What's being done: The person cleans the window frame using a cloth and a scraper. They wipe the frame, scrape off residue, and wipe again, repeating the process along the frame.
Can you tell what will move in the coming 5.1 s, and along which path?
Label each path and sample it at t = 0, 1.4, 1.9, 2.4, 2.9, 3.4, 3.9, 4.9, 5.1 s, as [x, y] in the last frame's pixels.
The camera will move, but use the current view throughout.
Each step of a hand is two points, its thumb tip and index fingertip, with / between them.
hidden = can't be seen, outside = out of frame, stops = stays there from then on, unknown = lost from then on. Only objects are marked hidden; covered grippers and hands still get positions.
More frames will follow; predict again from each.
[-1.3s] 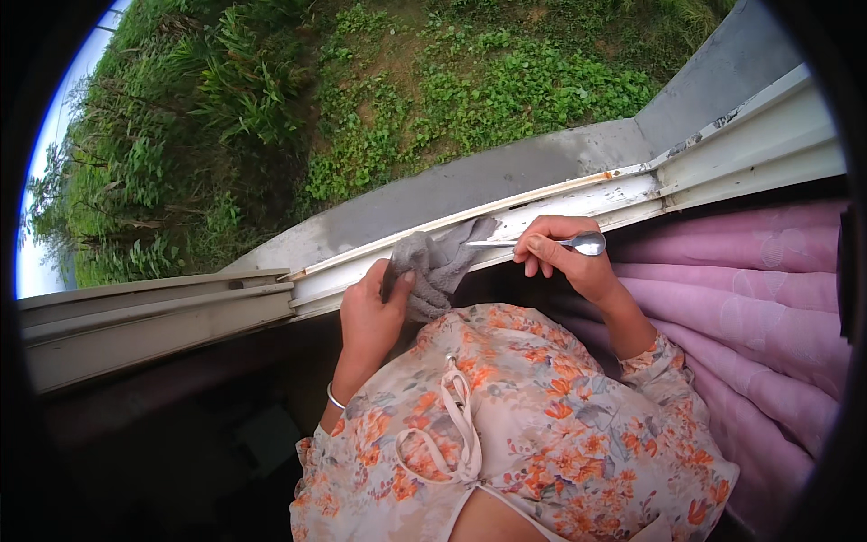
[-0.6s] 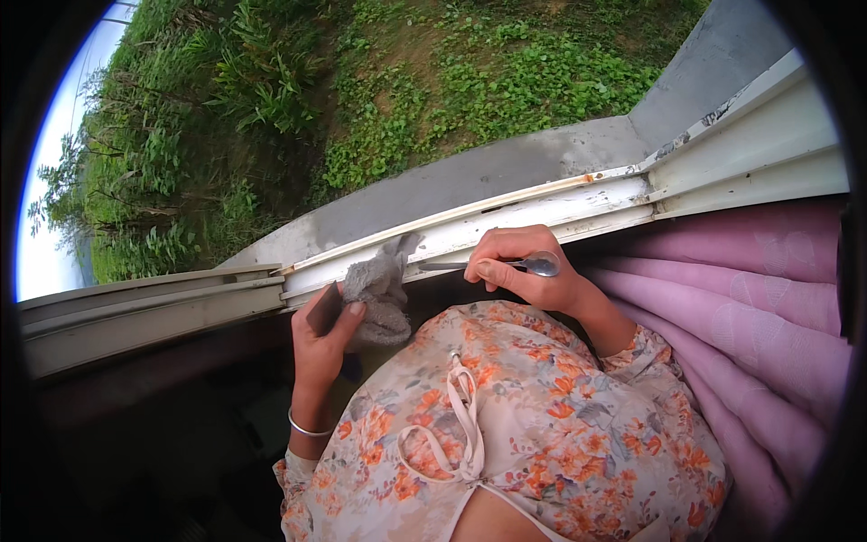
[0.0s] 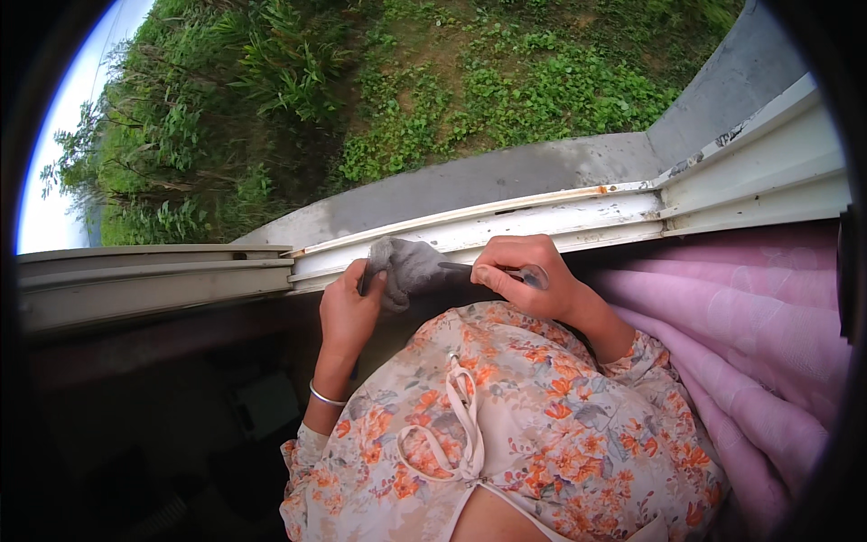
gray cloth: [402, 268] [402, 272] [335, 219] [324, 246] [329, 233] [321, 273] [500, 128] [427, 221] [444, 216]
metal spoon: [493, 271] [444, 255] [374, 125] [400, 170] [327, 309] [256, 321] [262, 325] [297, 286] [299, 283]
blue-handled scraper: [366, 280] [379, 262] [287, 212] [260, 239] [289, 304] [262, 338] [272, 347] [304, 318] [307, 316]
left hand: [382, 274]/[373, 265] [396, 266]/[396, 264] [290, 144]/[288, 141] [253, 183]/[266, 182] [269, 251]/[284, 258] [231, 300]/[256, 312] [254, 320]/[278, 327] [299, 289]/[323, 301] [302, 287]/[325, 300]
right hand: [482, 272]/[481, 275] [422, 255]/[419, 272] [352, 118]/[345, 133] [381, 159]/[380, 164] [326, 289]/[292, 281] [325, 219]/[333, 223] outside [393, 292]/[378, 276] [436, 286]/[422, 271]

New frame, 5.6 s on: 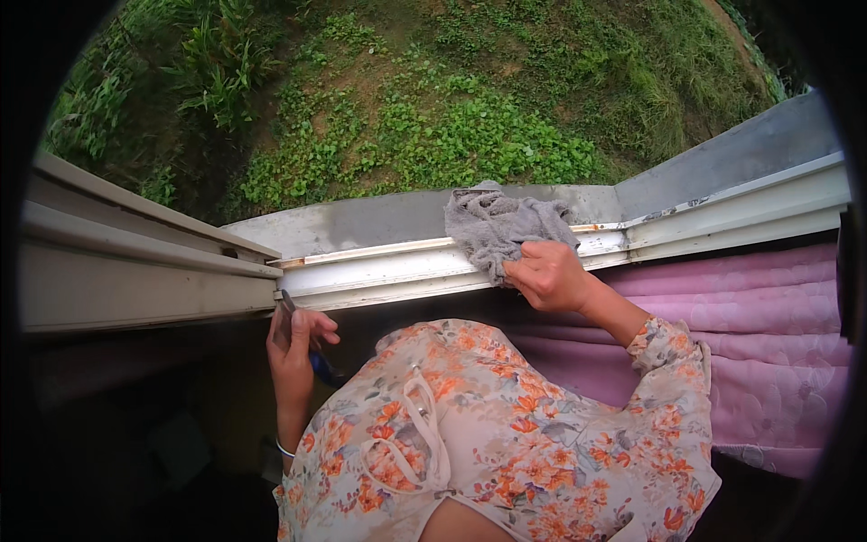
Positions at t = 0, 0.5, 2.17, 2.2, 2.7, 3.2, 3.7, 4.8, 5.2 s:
gray cloth: [504, 228] [521, 177] [562, 157] [571, 143] [468, 226] [512, 219] [580, 198] [492, 224] [567, 217]
metal spoon: [291, 306] [282, 318] [348, 246] [362, 237] [294, 285] [317, 276] [313, 284] [312, 306] [355, 298]
blue-handled scraper: [303, 344] [296, 358] [333, 273] [344, 268] [297, 332] [313, 315] [307, 315] [304, 332] [344, 323]
left hand: [296, 310]/[317, 319] [287, 322]/[310, 328] [365, 250]/[369, 271] [369, 249]/[372, 269] [301, 291]/[310, 307] [322, 282]/[329, 299] [320, 291]/[327, 307] [319, 311]/[324, 325] [362, 306]/[364, 324]
right hand: [512, 274]/[514, 272] [527, 109]/[525, 101] [595, 103]/[577, 108] [602, 88]/[582, 91] [345, 285]/[340, 253] [472, 266]/[479, 262] [630, 157]/[630, 166] [395, 308]/[406, 291] [576, 264]/[582, 261]

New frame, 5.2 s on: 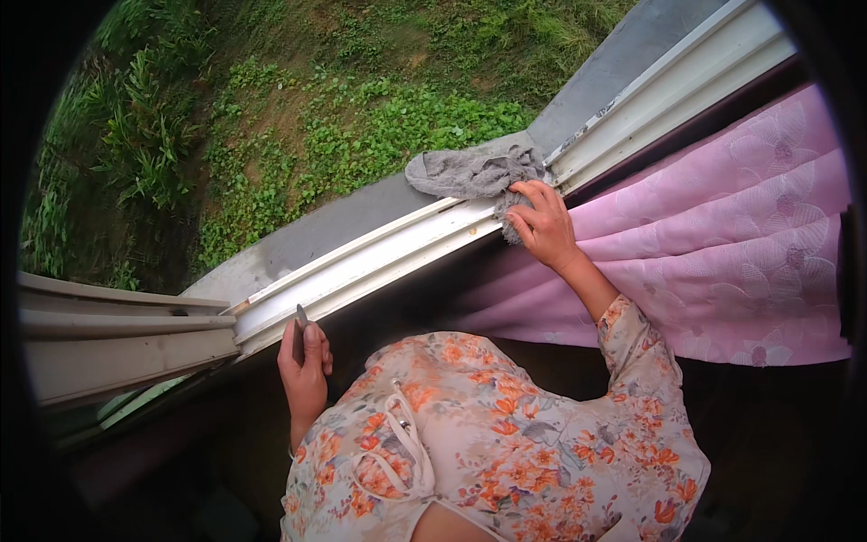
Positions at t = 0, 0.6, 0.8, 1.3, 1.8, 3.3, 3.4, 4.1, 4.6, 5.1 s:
gray cloth: [485, 176] [492, 78] [466, 123] [580, 158] [485, 169] [320, 82] [329, 61] [260, 350] [228, 424] [241, 388]
metal spoon: [302, 318] [308, 320] [301, 327] [314, 310] [308, 296] hidden hidden hidden hidden hidden
blue-handled scraper: [299, 344] [304, 348] [300, 354] [308, 334] [303, 322] hidden hidden [226, 414] [279, 408] [212, 455]
left hand: [309, 324]/[319, 340] [318, 327]/[326, 340] [311, 334]/[321, 347] [321, 315]/[328, 331] [315, 301]/[320, 319] [269, 323]/[280, 337] [260, 329]/[270, 336] [255, 387]/[213, 369] [206, 476]/[187, 431] [209, 423]/[197, 387]
right hand: [509, 217]/[515, 212] [519, 21]/[493, 33] [477, 57]/[476, 70] [671, 115]/[659, 101] [506, 185]/[526, 181] [342, 46]/[358, 50] [317, 60]/[346, 58] [317, 277]/[304, 275] [315, 283]/[313, 281] [362, 98]/[338, 61]

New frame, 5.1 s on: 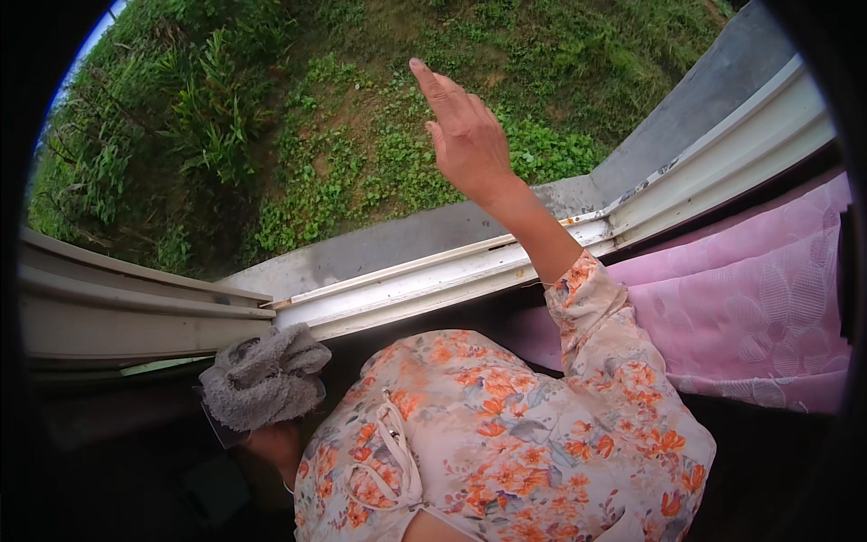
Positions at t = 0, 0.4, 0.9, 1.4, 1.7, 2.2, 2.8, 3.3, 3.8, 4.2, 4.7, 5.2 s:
gray cloth: [267, 377] [312, 328] [490, 293] [489, 279] [487, 281] [496, 275] [571, 256] [569, 262] [576, 258] [565, 263] [556, 269] [515, 274]
metal spoon: hidden hidden [323, 270] [397, 276] [396, 277] [393, 258] [487, 178] [618, 263] [615, 252] hidden hidden hidden
blue-handled scraper: [225, 427] [263, 356] [319, 297] [382, 287] [378, 286] [377, 264] [464, 211] [483, 256] [499, 263] [497, 254] [490, 260] [522, 239]
left hand: [229, 399]/[226, 364] [306, 331]/[271, 301] [345, 303]/[345, 271] [403, 296]/[398, 286] [401, 293]/[400, 288] [396, 268]/[409, 264] [506, 197]/[501, 199] [528, 253]/[534, 235] [545, 265]/[550, 251] [538, 250]/[546, 238] [536, 254]/[542, 241] [504, 244]/[517, 228]
right hand: [427, 125]/[404, 86] [366, 353]/[351, 314] [632, 277]/[625, 277] [595, 256]/[612, 253] [581, 266]/[602, 255] [592, 257]/[603, 247] [465, 254]/[478, 243] [631, 276]/[624, 262] [626, 271]/[622, 267] [604, 266]/[606, 267] [592, 261]/[593, 261] [543, 257]/[536, 256]

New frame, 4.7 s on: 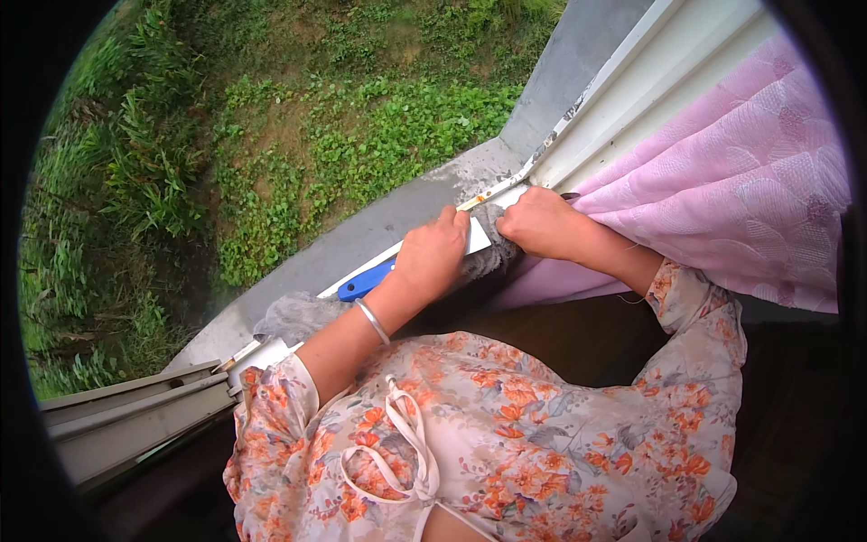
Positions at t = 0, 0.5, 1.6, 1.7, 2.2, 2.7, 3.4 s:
gray cloth: [481, 252] [434, 272] [310, 224] [332, 207] [473, 239] [442, 250] [490, 210]
metal spoon: hidden hidden hidden hidden [581, 286] [449, 262] [518, 200]
blue-handled scraper: [406, 263] [432, 233] [233, 229] [260, 217] [363, 296] [354, 304] [395, 257]
left hand: [455, 242]/[457, 227] [413, 244]/[424, 223] [263, 215]/[241, 227] [291, 213]/[266, 223] [422, 281]/[435, 247] [407, 300]/[415, 271] [444, 251]/[465, 224]
right hand: [520, 232]/[521, 231] [462, 244]/[455, 244] [393, 134]/[402, 127] [434, 124]/[443, 119] [514, 248]/[522, 226] [453, 263]/[464, 262] [516, 200]/[533, 202]

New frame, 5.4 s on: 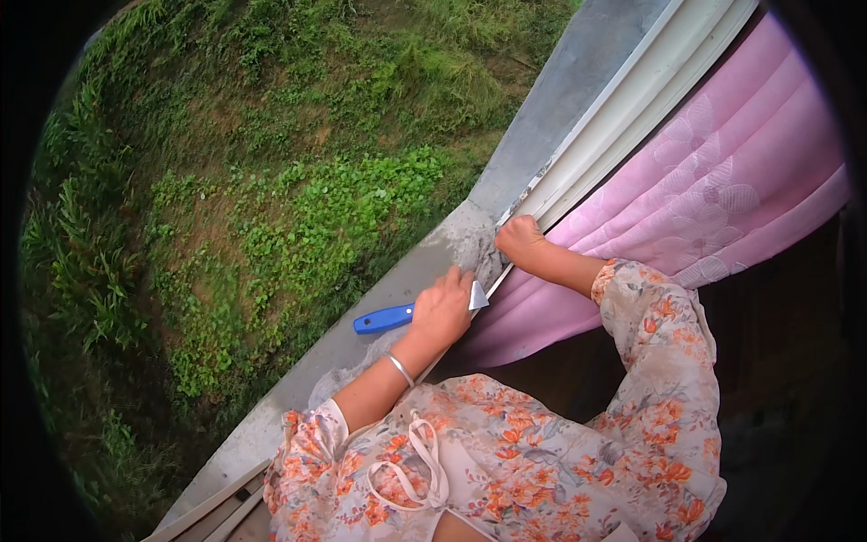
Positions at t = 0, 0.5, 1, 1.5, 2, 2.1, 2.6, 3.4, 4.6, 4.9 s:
gray cloth: [471, 252] [465, 249] [465, 253] [457, 254] [468, 257] [469, 257] [464, 254] [346, 289] [393, 242] [440, 286]
blue-handled scraper: [417, 310] [413, 306] [414, 307] [408, 312] [412, 311] [411, 311] [412, 305] [308, 310] [283, 222] [408, 290]
left hand: [462, 295]/[470, 271] [459, 298]/[465, 269] [464, 299]/[469, 269] [461, 303]/[462, 271] [458, 304]/[464, 271] [457, 306]/[463, 265] [451, 299]/[458, 246] [316, 245]/[326, 233] [320, 179]/[327, 161] [425, 272]/[434, 255]
right hand: [512, 244]/[511, 242] [487, 267]/[489, 261] [493, 256]/[494, 247] [493, 245]/[496, 234] [492, 250]/[495, 245] [494, 248]/[498, 244] [484, 277]/[487, 277] [380, 275]/[376, 280] [460, 263]/[443, 227] [468, 276]/[457, 262]

